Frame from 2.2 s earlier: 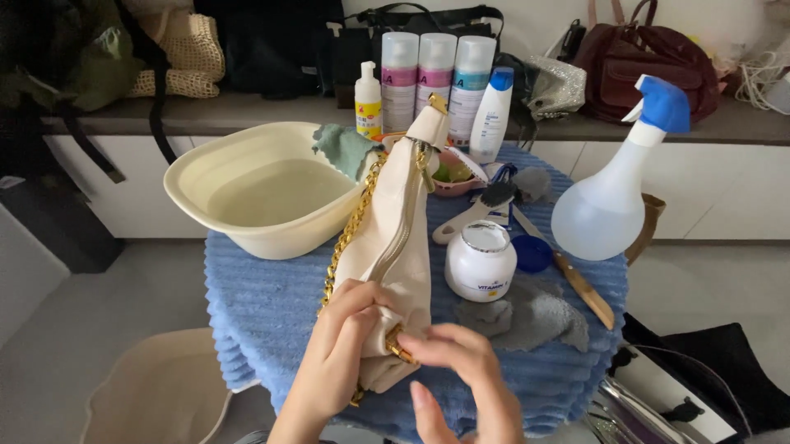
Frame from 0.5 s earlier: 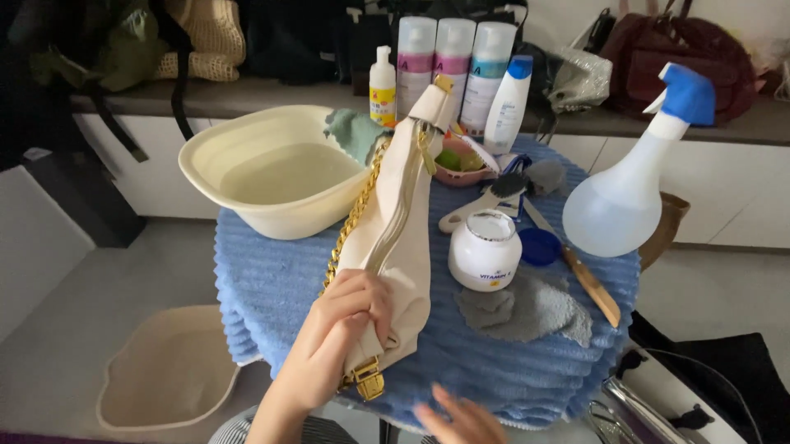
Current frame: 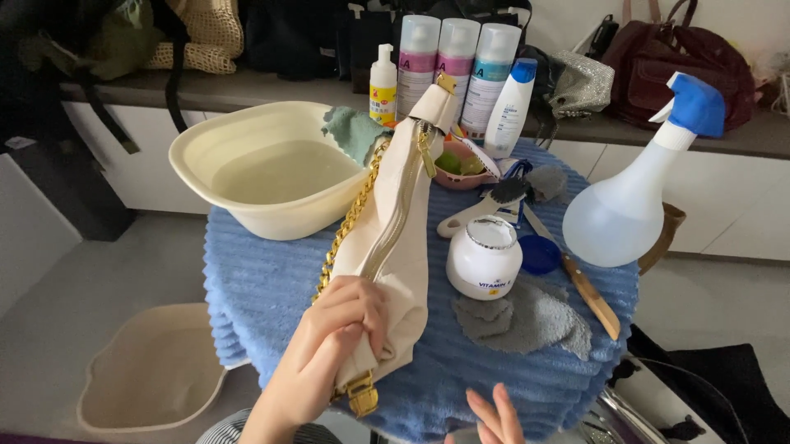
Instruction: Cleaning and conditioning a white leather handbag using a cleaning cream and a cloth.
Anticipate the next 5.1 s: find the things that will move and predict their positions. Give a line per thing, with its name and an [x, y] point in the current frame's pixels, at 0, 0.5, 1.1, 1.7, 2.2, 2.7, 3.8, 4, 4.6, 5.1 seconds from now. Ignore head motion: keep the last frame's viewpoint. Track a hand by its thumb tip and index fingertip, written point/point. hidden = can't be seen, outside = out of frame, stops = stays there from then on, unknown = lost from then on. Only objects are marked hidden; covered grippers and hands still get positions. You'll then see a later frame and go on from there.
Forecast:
white leather handbag with gold chain: [385, 237] [383, 228] [362, 228] [349, 229] stops
left hand: [355, 321]/[372, 360] [355, 306]/[371, 348] [342, 304]/[360, 350] [330, 302]/[354, 351] [347, 292]/[359, 335] [339, 289]/[353, 332] [343, 290]/[359, 336] stops

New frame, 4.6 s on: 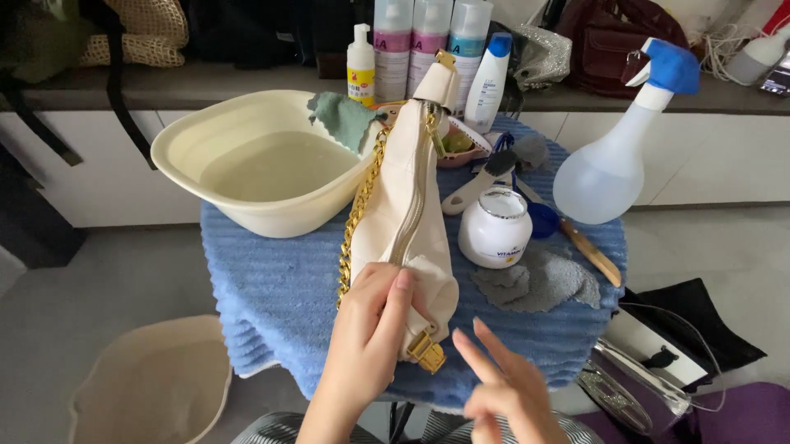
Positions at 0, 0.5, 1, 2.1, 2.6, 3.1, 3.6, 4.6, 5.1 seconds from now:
right hand: [484, 416]/[475, 424] [424, 397]/[484, 369] [412, 371]/[482, 374] [411, 382]/[486, 367] [427, 374]/[451, 372] [414, 376]/[480, 352] [409, 373]/[479, 349] [499, 220]/[513, 183] [492, 217]/[503, 179]

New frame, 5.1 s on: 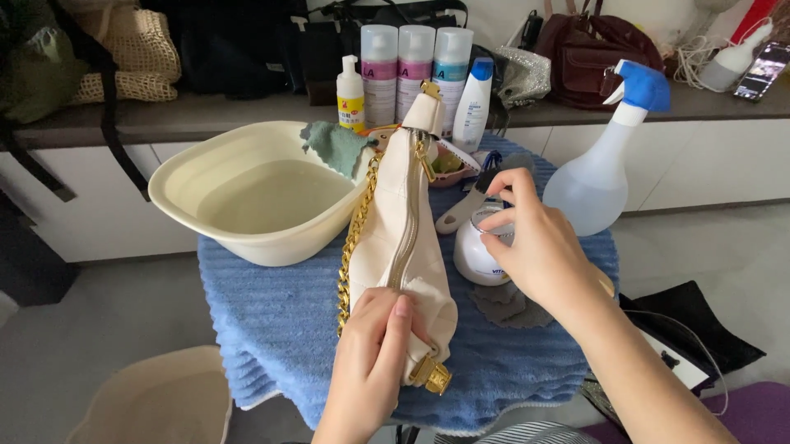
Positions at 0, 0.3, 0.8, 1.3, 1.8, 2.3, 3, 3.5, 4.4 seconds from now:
white leather handbag with gold chain: [397, 244] [398, 248] [398, 246] [409, 247] [415, 244] [424, 247] [437, 261] [435, 262] [426, 249]
left hand: [399, 300]/[418, 347] [400, 303]/[420, 349] [400, 303]/[420, 347] [406, 303]/[424, 343] [411, 303]/[428, 342] [428, 305]/[438, 348] [408, 350]/[427, 300] [381, 352]/[393, 286] [453, 333]/[438, 340]
right hand: [485, 237]/[494, 201] [486, 239]/[495, 200] [498, 396]/[526, 355] outside/[474, 399] unknown

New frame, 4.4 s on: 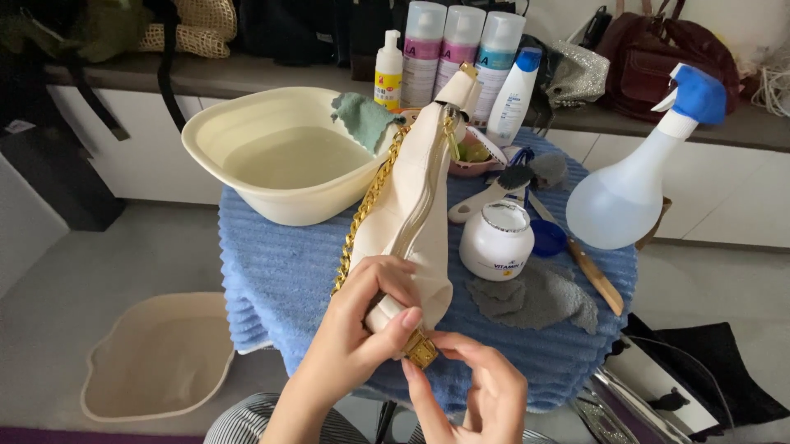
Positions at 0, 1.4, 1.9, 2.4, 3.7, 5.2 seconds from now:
white leather handbag with gold chain: [405, 222] [435, 207] [436, 205] [434, 209] [418, 215] [413, 223]
left hand: [417, 310]/[406, 315] [417, 300]/[405, 311] [416, 300]/[408, 308] [415, 301]/[408, 312] [409, 289]/[401, 309] [410, 289]/[400, 312]
right hand: [404, 365]/[453, 343] [529, 242]/[532, 187] [523, 231]/[506, 171] [515, 233]/[506, 149] [449, 386]/[436, 386] [442, 402]/[419, 395]

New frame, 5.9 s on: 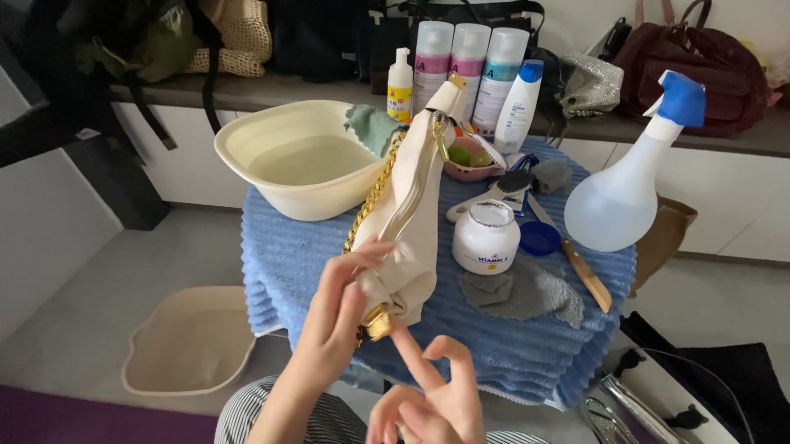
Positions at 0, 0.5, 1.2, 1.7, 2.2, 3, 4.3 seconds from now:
white leather handbag with gold chain: [401, 216] [396, 223] [410, 215] [410, 206] [397, 200] stops
left hand: [354, 282]/[379, 268] [358, 314]/[371, 268] [417, 285]/[423, 265] [404, 282]/[416, 277] [397, 282]/[412, 278] [397, 285]/[409, 281] [398, 296]/[413, 277]
right hand: [405, 399]/[420, 363] [427, 412]/[429, 345] [439, 312]/[434, 297] [459, 278]/[436, 247] [433, 287]/[429, 281] [423, 278]/[409, 260] [464, 288]/[482, 275]

